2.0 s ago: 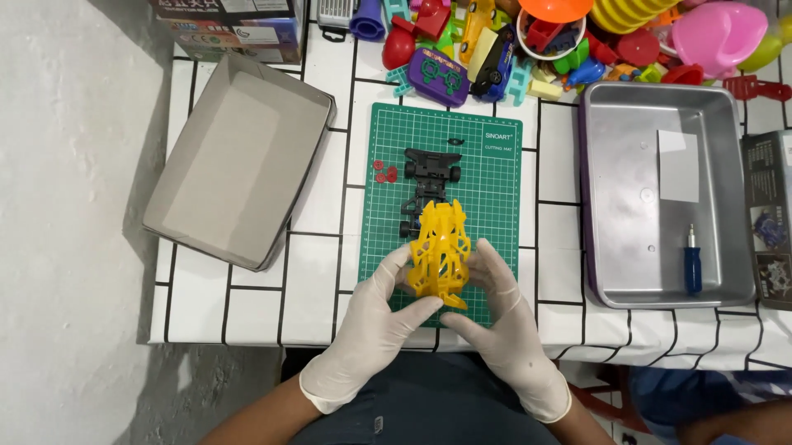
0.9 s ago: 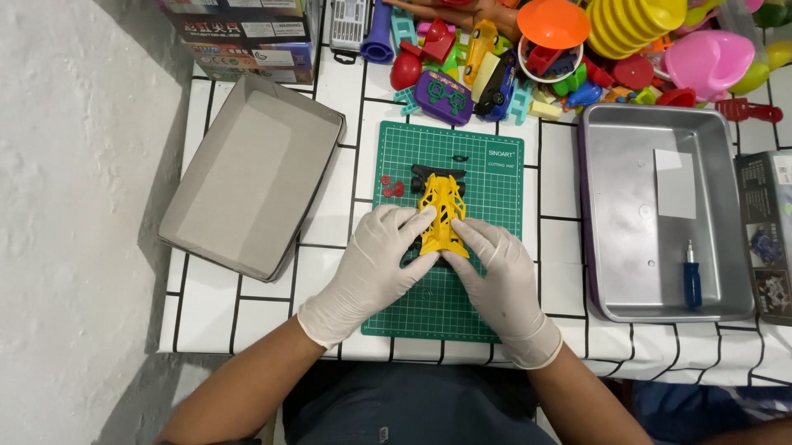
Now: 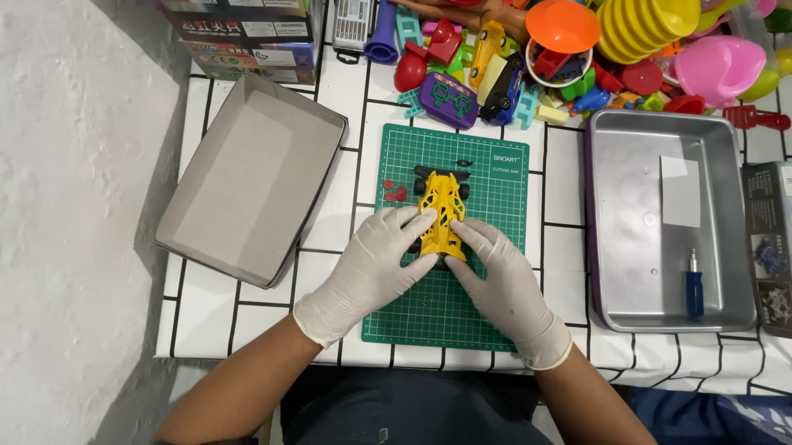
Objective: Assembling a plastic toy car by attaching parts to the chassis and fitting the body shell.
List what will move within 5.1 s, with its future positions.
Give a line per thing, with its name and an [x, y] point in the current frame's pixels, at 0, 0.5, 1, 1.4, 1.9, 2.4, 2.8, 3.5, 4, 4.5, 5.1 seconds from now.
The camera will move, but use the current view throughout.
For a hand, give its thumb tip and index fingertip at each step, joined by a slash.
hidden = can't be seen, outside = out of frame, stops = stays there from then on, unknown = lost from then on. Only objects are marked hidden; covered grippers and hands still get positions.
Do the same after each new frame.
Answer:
yellow car body shell: [442, 216] [441, 211] [442, 211] [441, 208] [443, 206] [466, 218] [471, 233] [468, 239] [470, 225] stops
black car chassis with wheels: [441, 216] [440, 215] [440, 220] [439, 219] [442, 218] [470, 230] [477, 249] [473, 257] [470, 255] [468, 258] [463, 262]
left hand: [432, 257]/[435, 215] [433, 250]/[434, 213] [433, 251]/[436, 213] [434, 246]/[435, 208] [443, 226]/[434, 202] [460, 246]/[436, 179] [480, 261]/[463, 209] [483, 264]/[468, 231] [490, 222]/[468, 210] [491, 218]/[467, 210] [496, 216]/[469, 215]
right hand: [452, 261]/[453, 222] [450, 257]/[454, 218] [453, 255]/[455, 218] [453, 250]/[454, 216] [456, 248]/[457, 213] [457, 263]/[477, 231] [463, 281]/[477, 254] [466, 290]/[477, 262] [481, 283]/[498, 226] stops

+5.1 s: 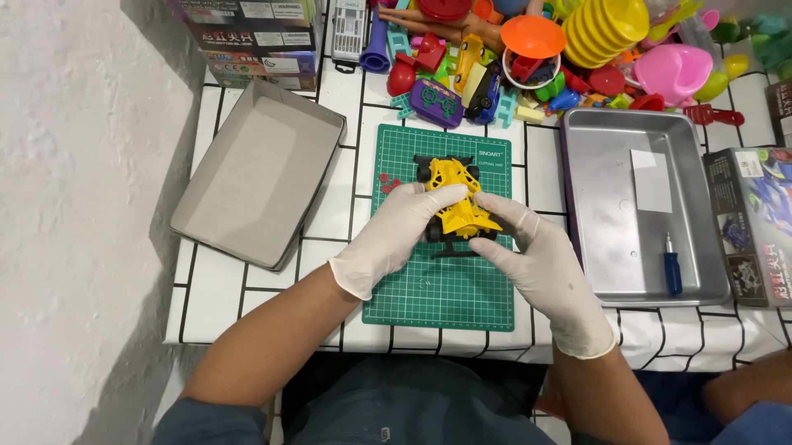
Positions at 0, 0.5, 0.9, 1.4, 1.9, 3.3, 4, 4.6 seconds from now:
yellow car body shell: [457, 198] [455, 189] [448, 189] [398, 137] [399, 143] [443, 182] [444, 178] [455, 181]
black car chassis with wheels: [453, 209] [452, 196] [445, 197] [398, 146] [399, 151] [441, 195] [442, 192] [450, 193]
small black body clip: hidden hidden hidden [453, 158] [455, 162] [456, 221] hidden hidden
left hand: [481, 180]/[459, 191] [486, 205]/[464, 203] [475, 202]/[457, 200] [421, 146]/[407, 140] [417, 144]/[410, 148] [469, 175]/[451, 191] [473, 170]/[448, 188] [489, 173]/[462, 187]
right hand: [473, 244]/[482, 193] [464, 237]/[479, 190] [458, 239]/[468, 194] [481, 183]/[479, 163] [462, 168]/[462, 165] [457, 226]/[460, 235] [471, 200]/[463, 205] [471, 197]/[462, 209]

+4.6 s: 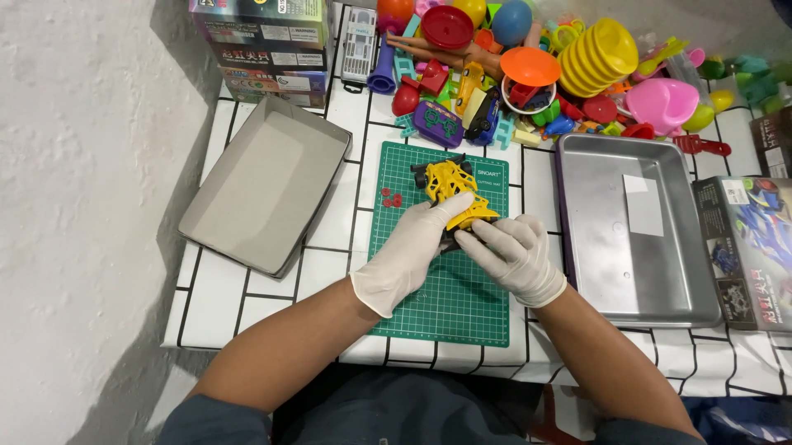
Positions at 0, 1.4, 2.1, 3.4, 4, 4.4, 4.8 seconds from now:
yellow car body shell: [457, 194] [453, 188] [455, 198] [448, 223] stops
black car chassis with wheels: [452, 205] [453, 199] [454, 204] [446, 227] stops
small red roller: [397, 204] [397, 204] hidden [400, 202] [437, 204] [453, 200] [458, 198]
left hand: [489, 187]/[463, 201] [479, 183]/[460, 192] [481, 220]/[446, 197] [400, 204]/[402, 195] [433, 205]/[434, 202] [448, 201]/[452, 199] [452, 198]/[457, 197]
right hand: [471, 211]/[463, 221] [472, 247]/[484, 242] [473, 194]/[493, 165] [480, 187]/[488, 169] [455, 200]/[451, 188] [458, 199]/[455, 192] [452, 205]/[458, 189]

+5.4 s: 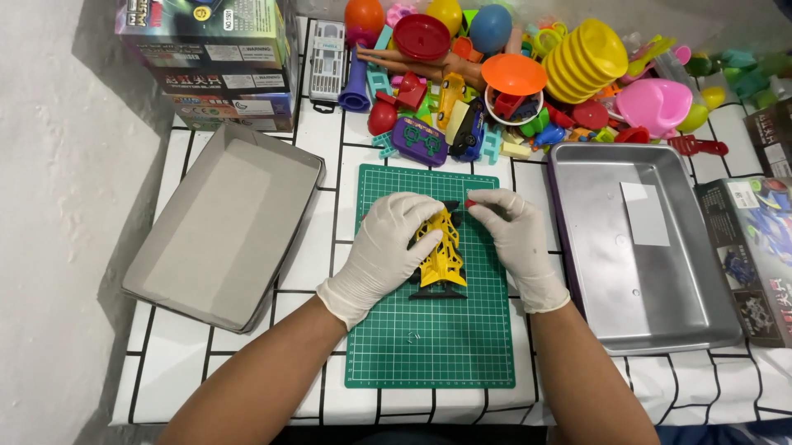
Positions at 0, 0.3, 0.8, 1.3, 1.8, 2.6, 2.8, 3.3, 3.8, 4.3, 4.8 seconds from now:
left hand: [442, 229]/[441, 206] [449, 251]/[441, 217] [450, 255]/[442, 223] [450, 256]/[441, 224] [452, 257]/[441, 226] [450, 257]/[440, 226] [449, 257]/[440, 227] [450, 256]/[440, 227] [451, 256]/[441, 225] [444, 250]/[443, 219] [449, 254]/[442, 225]
right hand: [468, 208]/[469, 193] [462, 205]/[461, 192] [461, 204]/[455, 195] [462, 205]/[452, 196] [460, 210]/[454, 200] [461, 209]/[454, 197] [460, 210]/[453, 198] [461, 211]/[453, 197] [472, 200]/[473, 180] [432, 347]/[425, 336] [416, 338]/[421, 335]

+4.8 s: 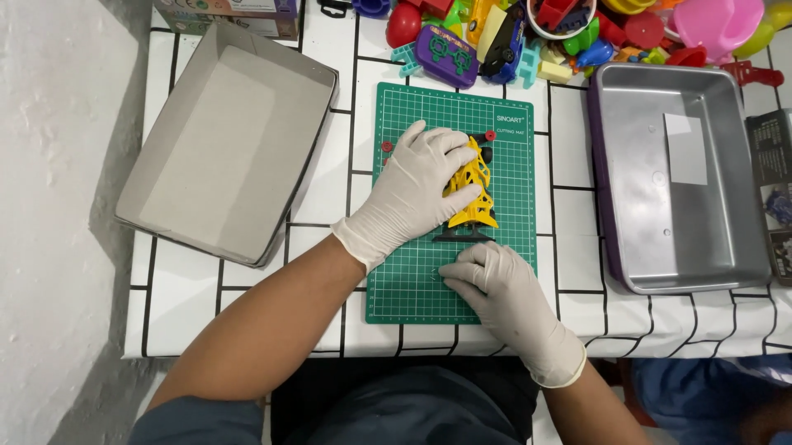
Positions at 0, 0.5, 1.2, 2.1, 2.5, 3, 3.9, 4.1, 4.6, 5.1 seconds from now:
tiny metal screw: [442, 277] [443, 272] [494, 131] [486, 135] [486, 135] [486, 135] [486, 136] [487, 136] hidden hidden
right hand: [442, 278]/[447, 275] [442, 272]/[449, 271] [497, 131]/[497, 130] [488, 135]/[490, 135] [488, 132]/[488, 133] [487, 132]/[486, 132] [486, 132]/[486, 132] [486, 135]/[490, 134] stops

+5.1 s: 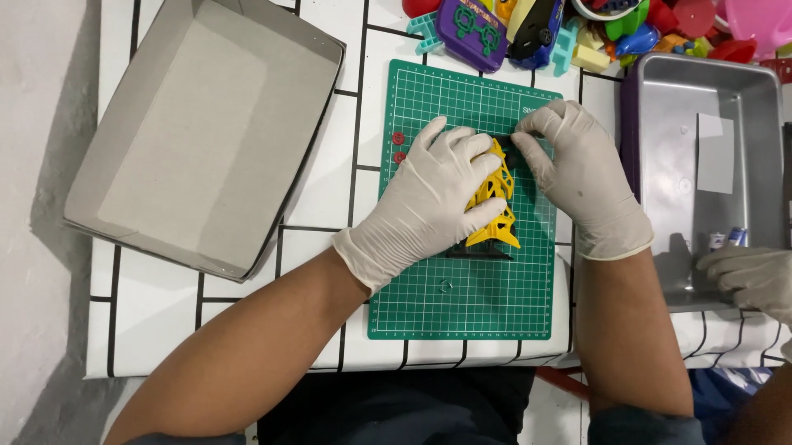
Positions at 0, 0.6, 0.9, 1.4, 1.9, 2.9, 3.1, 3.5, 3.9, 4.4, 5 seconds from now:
small red roller: [397, 138] [397, 138] [397, 138] [397, 138] [397, 138] hidden hidden [460, 134] [461, 137] stops
left hand: [510, 204]/[497, 165] [511, 204]/[497, 165] [510, 204]/[497, 165] [510, 204]/[497, 167] [514, 206]/[501, 162] [426, 130]/[418, 127] [457, 136]/[456, 134] [468, 134]/[467, 135] [470, 134]/[472, 137] [467, 144]/[467, 144] [465, 138]/[463, 141]
right hand: [512, 135]/[522, 134] [520, 135]/[520, 132] [516, 133]/[524, 135] [520, 130]/[531, 140] [537, 129]/[540, 120] [558, 129]/[551, 120] [552, 130]/[543, 120] [539, 137]/[530, 125] [544, 137]/[535, 125] [547, 137]/[536, 126] [480, 180]/[481, 163]

